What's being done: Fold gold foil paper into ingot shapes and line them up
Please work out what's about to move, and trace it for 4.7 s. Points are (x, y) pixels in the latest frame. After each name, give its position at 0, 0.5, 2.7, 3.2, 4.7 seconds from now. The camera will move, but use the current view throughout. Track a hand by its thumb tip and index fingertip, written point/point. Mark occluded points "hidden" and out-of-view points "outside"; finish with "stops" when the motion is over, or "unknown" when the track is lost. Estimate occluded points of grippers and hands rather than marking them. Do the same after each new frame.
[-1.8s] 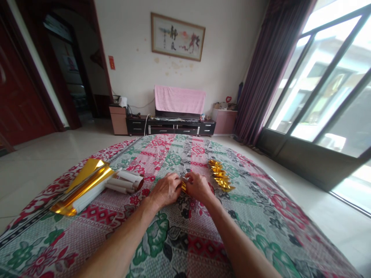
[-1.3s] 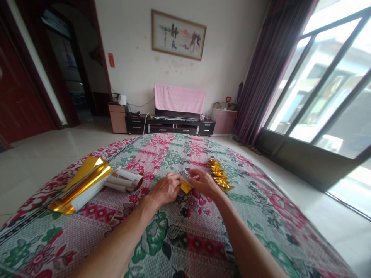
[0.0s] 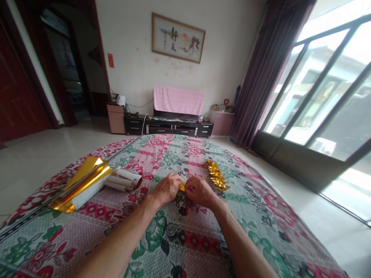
right hand: (188, 191)/(186, 194) (195, 189)/(188, 191) unknown

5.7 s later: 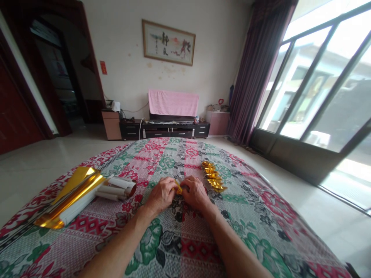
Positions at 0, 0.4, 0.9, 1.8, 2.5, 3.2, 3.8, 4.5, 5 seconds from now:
left hand: (175, 189)/(179, 191) (174, 188)/(177, 189) (176, 188)/(180, 190) (176, 190)/(180, 190) (173, 188)/(182, 183) (173, 188)/(181, 183) stops
right hand: (186, 188)/(180, 187) (186, 188)/(182, 190) (191, 192)/(182, 189) (184, 196)/(179, 196) (178, 196)/(175, 197) (178, 194)/(174, 196) (178, 194)/(173, 196) (176, 193)/(175, 196) (183, 185)/(178, 185)

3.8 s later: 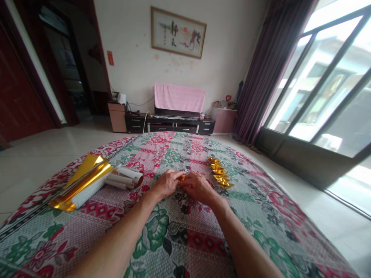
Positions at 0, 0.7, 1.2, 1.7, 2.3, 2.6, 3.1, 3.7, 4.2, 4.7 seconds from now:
left hand: (177, 181)/(186, 173) (179, 183)/(185, 174) (179, 183)/(186, 175) (178, 182)/(180, 182) (175, 183)/(182, 187) (171, 186)/(181, 187) (179, 186)/(179, 188) stops
right hand: (184, 188)/(179, 189) (182, 186)/(181, 189) (189, 180)/(184, 179) (188, 180)/(185, 182) (188, 181)/(184, 183) (190, 182)/(185, 184) (193, 186)/(187, 186) (190, 180)/(186, 181) (191, 181)/(185, 184) (191, 182)/(185, 184)

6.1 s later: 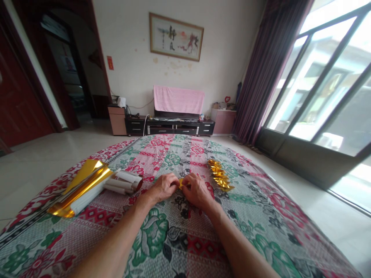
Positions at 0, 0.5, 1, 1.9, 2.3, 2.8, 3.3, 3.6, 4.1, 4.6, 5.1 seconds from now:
left hand: (175, 185)/(179, 187) (175, 184)/(179, 186) (173, 183)/(181, 183) (175, 183)/(182, 183) (173, 183)/(182, 181) (173, 183)/(183, 179) (174, 183)/(182, 178) (173, 184)/(182, 178) (174, 184)/(184, 179) (173, 182)/(180, 177) (175, 182)/(183, 179)

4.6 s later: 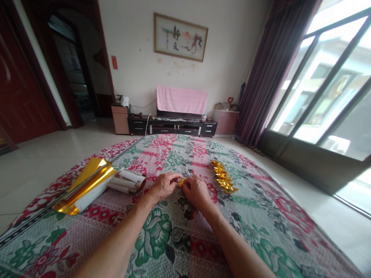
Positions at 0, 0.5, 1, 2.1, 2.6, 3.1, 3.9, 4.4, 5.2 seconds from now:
small folded gold foil piece: (181, 182) (182, 182) (182, 183) (182, 185) (182, 184) (183, 183) (188, 184) (189, 185) (185, 185)
left hand: (175, 182)/(183, 178) (178, 183)/(186, 179) (179, 183)/(185, 178) (179, 183)/(184, 182) (178, 183)/(184, 181) (179, 183)/(184, 181) (182, 185)/(184, 187) (185, 186)/(187, 188) (183, 187)/(188, 180)
right hand: (186, 184)/(185, 187) (186, 184)/(185, 187) (187, 185)/(185, 186) (187, 186)/(182, 186) (187, 185)/(184, 185) (188, 186)/(184, 185) (196, 181)/(192, 180) (197, 183)/(191, 184) (195, 186)/(188, 185)

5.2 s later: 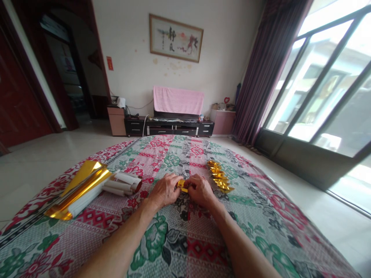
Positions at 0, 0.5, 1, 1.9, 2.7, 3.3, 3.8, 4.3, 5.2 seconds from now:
left hand: (179, 187)/(185, 180) (174, 183)/(182, 178) (175, 183)/(183, 179) (178, 190)/(181, 192) stops
right hand: (192, 187)/(184, 186) (189, 188)/(181, 188) (188, 189)/(179, 189) (187, 189)/(182, 190) (184, 193)/(180, 193) (185, 187)/(182, 190) (186, 188)/(181, 190) (187, 191)/(181, 189) (186, 190)/(183, 191)

